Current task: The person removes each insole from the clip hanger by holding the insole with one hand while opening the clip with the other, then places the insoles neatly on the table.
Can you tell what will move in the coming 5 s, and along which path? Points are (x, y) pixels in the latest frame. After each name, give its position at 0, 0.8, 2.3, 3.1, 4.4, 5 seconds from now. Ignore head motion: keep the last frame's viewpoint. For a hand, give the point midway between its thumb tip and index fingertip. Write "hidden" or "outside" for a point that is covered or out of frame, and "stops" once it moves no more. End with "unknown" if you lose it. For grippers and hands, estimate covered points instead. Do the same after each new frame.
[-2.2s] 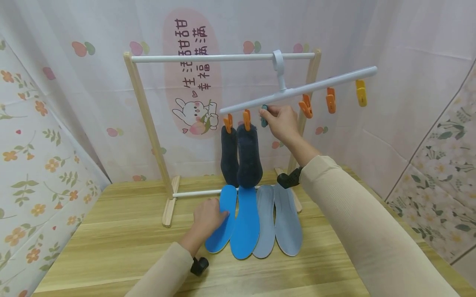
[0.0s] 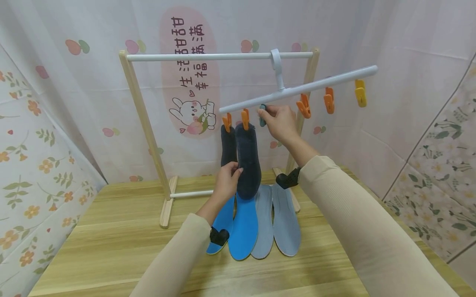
white clip hanger with colored pegs: (291, 92) (286, 91) (277, 92) stops
dark navy insole: (248, 161) (248, 167) (235, 170) (237, 171) (239, 173) (239, 174)
left hand: (245, 168) (244, 173) (231, 176) (234, 178) (238, 179) (238, 179)
right hand: (261, 110) (259, 111) (254, 112) (244, 127) (236, 114) (236, 115)

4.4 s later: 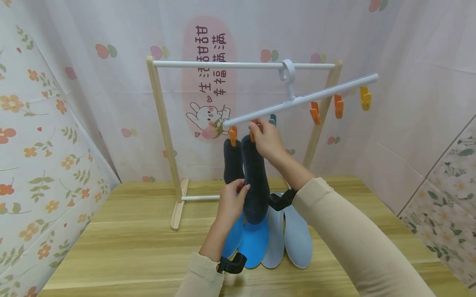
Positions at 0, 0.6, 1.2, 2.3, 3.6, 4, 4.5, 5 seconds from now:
white clip hanger with colored pegs: (297, 101) (297, 101) (299, 101) (301, 99) (304, 98) stops
dark navy insole: (254, 179) (254, 180) (254, 182) (237, 184) (209, 213) (210, 218) (212, 222) (213, 222)
left hand: (252, 185) (252, 185) (251, 187) (233, 186) (207, 212) (208, 217) (210, 221) (210, 221)
right hand: (253, 121) (254, 121) (255, 123) (257, 124) (261, 123) stops

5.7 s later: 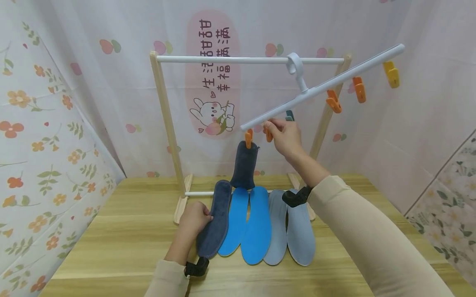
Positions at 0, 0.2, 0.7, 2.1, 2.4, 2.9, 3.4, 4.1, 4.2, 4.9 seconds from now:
dark navy insole: (216, 219) (217, 219) (220, 222) (222, 224) (223, 230) stops
left hand: (212, 220) (212, 220) (214, 223) (223, 200) (226, 190) (235, 180) (240, 184) (242, 182) stops

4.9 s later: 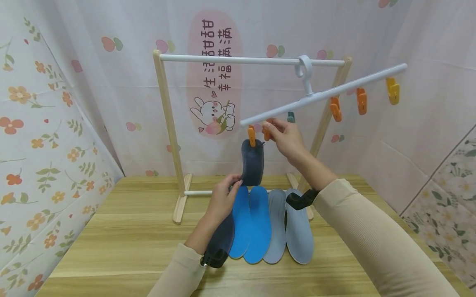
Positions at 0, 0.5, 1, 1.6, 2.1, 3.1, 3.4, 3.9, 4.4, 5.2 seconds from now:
dark navy insole: (253, 163) (247, 159) (245, 159) (245, 159) (246, 159) (243, 160) (243, 159) (238, 159) (233, 165) (227, 162)
left hand: (245, 180) (242, 179) (240, 178) (239, 177) (240, 177) (237, 178) (237, 178) (233, 177) (226, 172) (221, 168)
right hand: (267, 121) (262, 134) (252, 133) (246, 122) (248, 121) (243, 120) (243, 120) stops

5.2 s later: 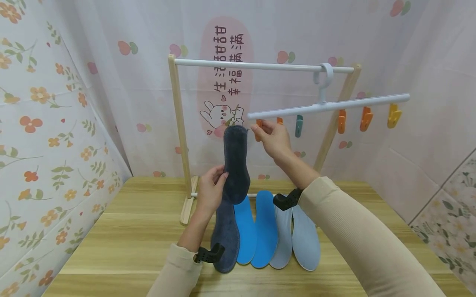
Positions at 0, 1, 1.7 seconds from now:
dark navy insole: (236, 165) (218, 174) (212, 195)
left hand: (229, 170) (212, 175) (206, 189)
right hand: (257, 123) (268, 138) (276, 159)

